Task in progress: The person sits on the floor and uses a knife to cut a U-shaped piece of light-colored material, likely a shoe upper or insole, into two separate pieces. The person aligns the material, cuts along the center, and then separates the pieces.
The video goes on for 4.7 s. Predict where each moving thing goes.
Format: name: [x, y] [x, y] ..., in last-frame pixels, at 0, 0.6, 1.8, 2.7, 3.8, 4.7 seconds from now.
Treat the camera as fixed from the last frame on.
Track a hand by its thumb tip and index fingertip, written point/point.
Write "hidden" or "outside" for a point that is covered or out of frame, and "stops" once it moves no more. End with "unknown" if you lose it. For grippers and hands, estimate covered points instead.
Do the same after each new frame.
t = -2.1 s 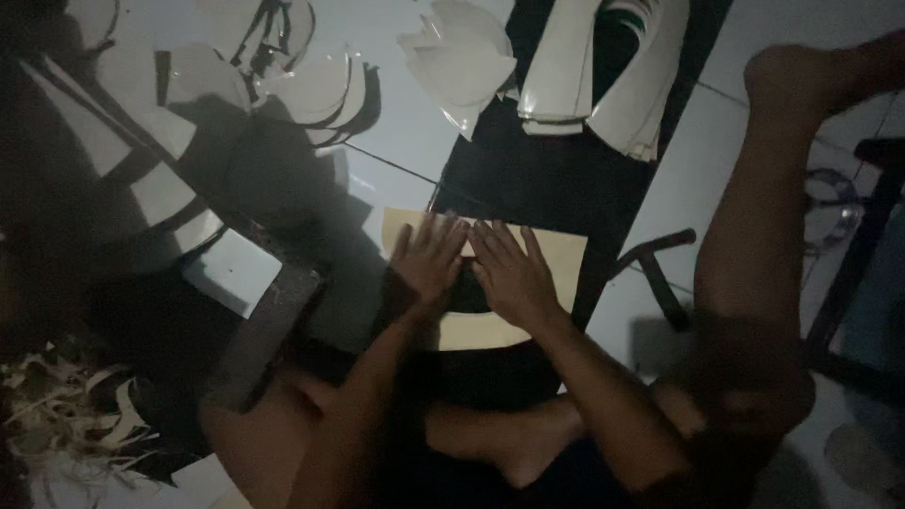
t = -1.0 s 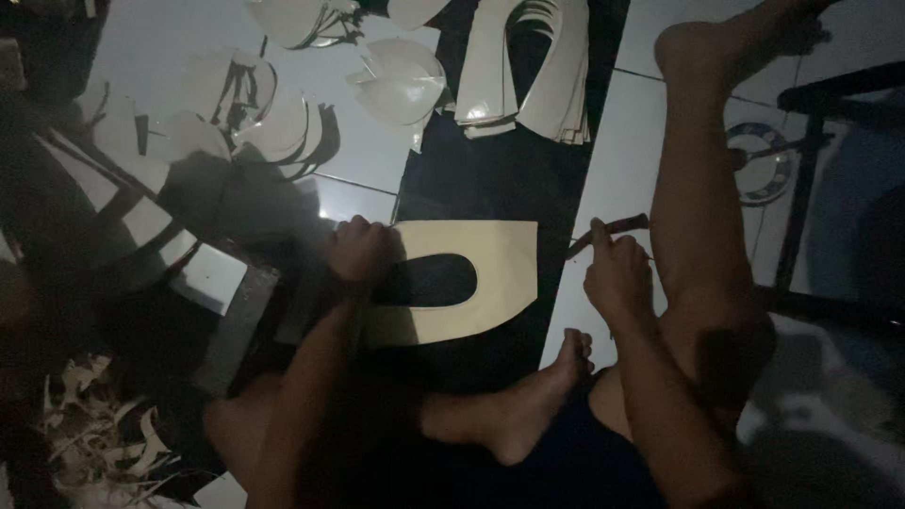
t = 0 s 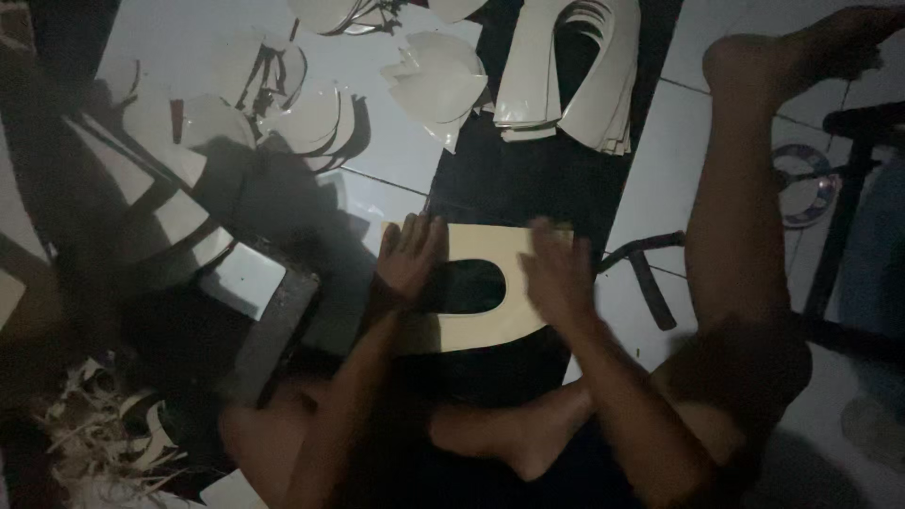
cream U-shaped shoe upper piece: [515, 284] [536, 239] [509, 189] [511, 189] [509, 186] [515, 192]
small dark hammer: [643, 271] [663, 269] [586, 267] [578, 274] [605, 199] [586, 320]
left hand: [433, 261]/[434, 218] [437, 256]/[435, 261] [527, 327]/[536, 293] [530, 327]/[533, 291] [524, 333]/[526, 308] [525, 324]/[527, 309]
right hand: [523, 260]/[537, 226] [620, 235]/[640, 212] [564, 272]/[573, 256] [553, 268]/[547, 252] [582, 207]/[579, 199] [567, 311]/[551, 294]

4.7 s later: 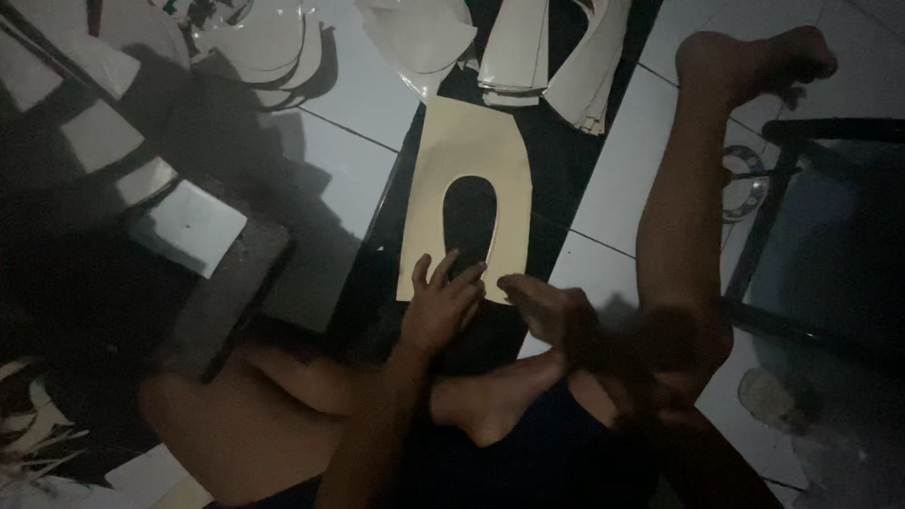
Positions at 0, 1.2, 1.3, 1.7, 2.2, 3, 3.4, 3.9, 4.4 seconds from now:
cream U-shaped shoe upper piece: [472, 165] [474, 165] [471, 167] [482, 155] [476, 148] [473, 153] [473, 150] [483, 151] [507, 197]
small dark hammer: [534, 297] [532, 189] [528, 169] [556, 247] [525, 278] [534, 236] [534, 219] [550, 264] [537, 254]
left hand: [475, 301]/[477, 285] [504, 277]/[489, 265] [497, 282]/[486, 280] [486, 270]/[487, 254] [489, 323]/[491, 290] [491, 316]/[486, 287] [487, 310]/[488, 285] [511, 273]/[505, 268] [448, 285]/[438, 271]
right hand: [519, 289]/[505, 271] [511, 187]/[501, 173] [505, 175]/[501, 164] [530, 242]/[530, 232] [499, 279]/[499, 267] [509, 238]/[514, 229] [506, 216]/[502, 206] [530, 266]/[520, 246] [512, 259]/[501, 246]

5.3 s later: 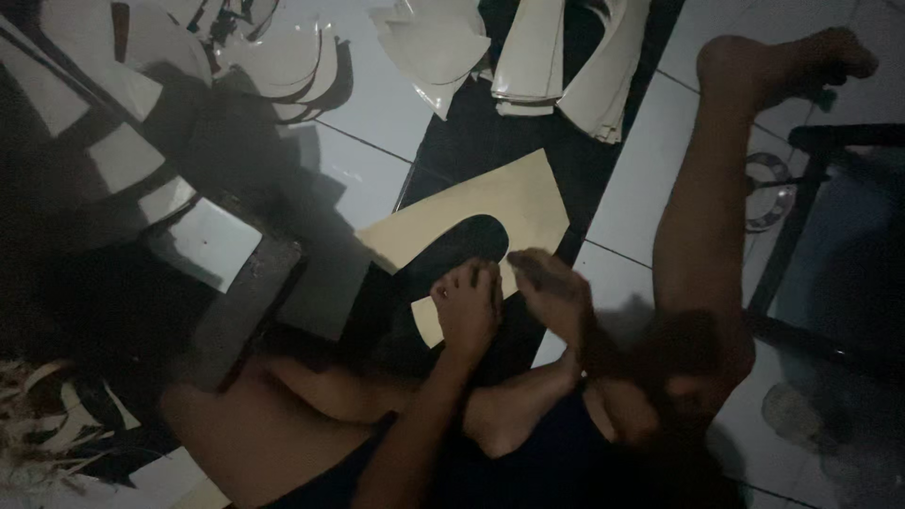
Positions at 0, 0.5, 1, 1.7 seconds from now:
cream U-shaped shoe upper piece: [512, 212] [511, 227] [511, 242] [507, 244]
small dark hammer: [546, 277] [551, 249] [532, 273] [528, 284]
right hand: [517, 273]/[513, 257] [519, 248]/[526, 241] [505, 269]/[505, 256] [506, 277]/[505, 263]

